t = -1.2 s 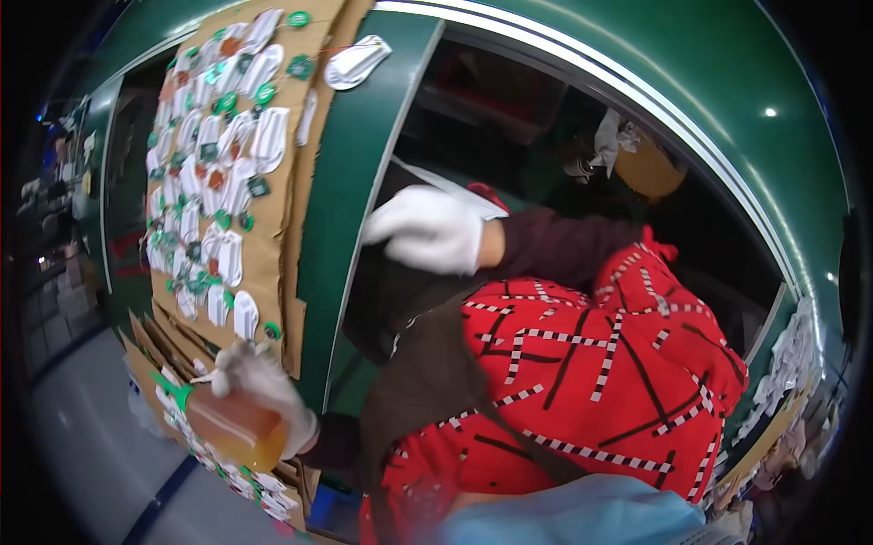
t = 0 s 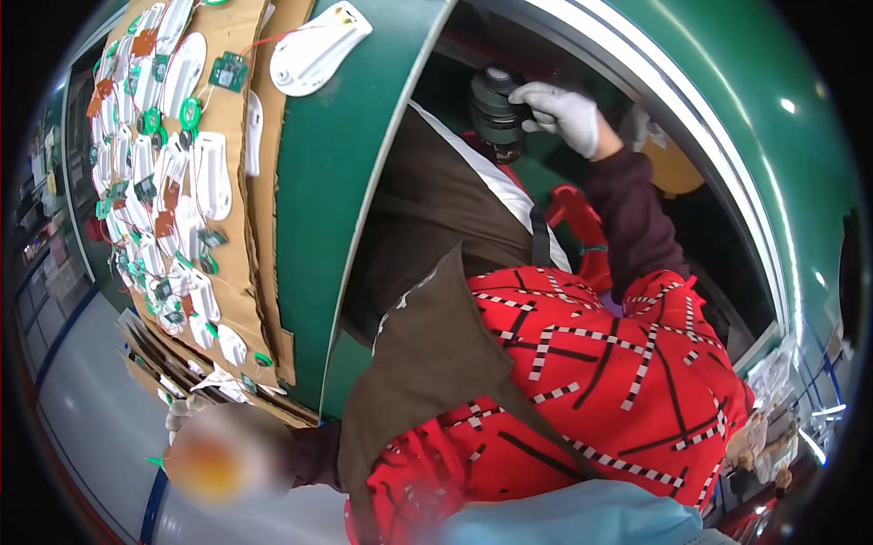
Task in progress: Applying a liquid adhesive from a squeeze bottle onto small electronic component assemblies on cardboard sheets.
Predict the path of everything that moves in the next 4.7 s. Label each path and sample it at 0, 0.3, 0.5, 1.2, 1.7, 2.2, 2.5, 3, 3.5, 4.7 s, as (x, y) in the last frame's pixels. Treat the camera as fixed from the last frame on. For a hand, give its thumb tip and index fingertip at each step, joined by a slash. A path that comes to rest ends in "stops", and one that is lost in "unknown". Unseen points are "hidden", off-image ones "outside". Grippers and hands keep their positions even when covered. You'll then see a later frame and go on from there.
amber glue squeeze bottle with green nozzle: (205, 466) (238, 482) (262, 501) (295, 475) (294, 484) (353, 504) (356, 500) (357, 497) hidden (345, 489)
clear green tea bottle with dark lid: (498, 120) (560, 190) outside hidden hidden hidden hidden (44, 382) (49, 359) (62, 343)
left hand: (202, 491)/(181, 441) (231, 495)/(205, 450) (267, 522)/(234, 497) (303, 490)/(274, 470) (302, 499)/(272, 477) (361, 514)/(335, 501) (366, 510)/(340, 500) (366, 508)/(342, 497) unknown
right hand: (529, 96)/(512, 102) (694, 145)/(586, 37) unknown

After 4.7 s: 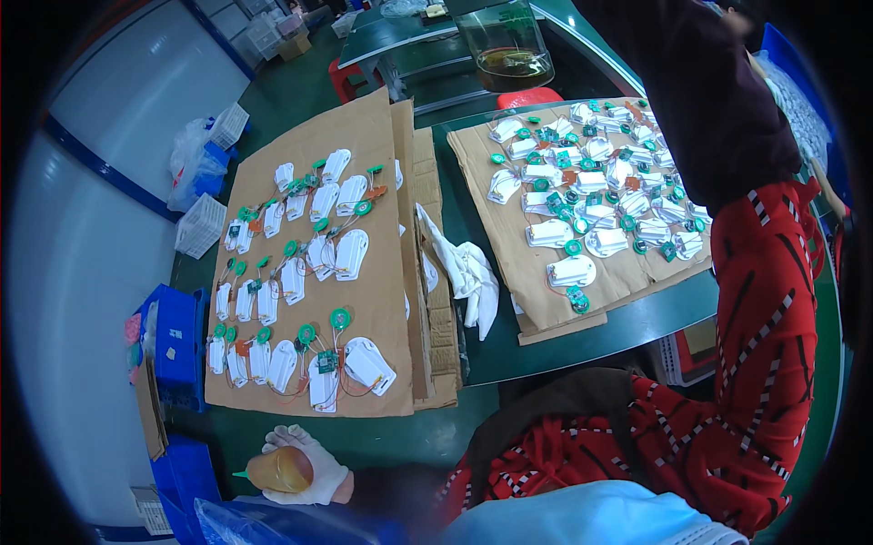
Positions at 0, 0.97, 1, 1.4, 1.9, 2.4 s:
clear green tea bottle with dark lid: (501, 30) (517, 33) (516, 33) (524, 30) (507, 32) (522, 25)

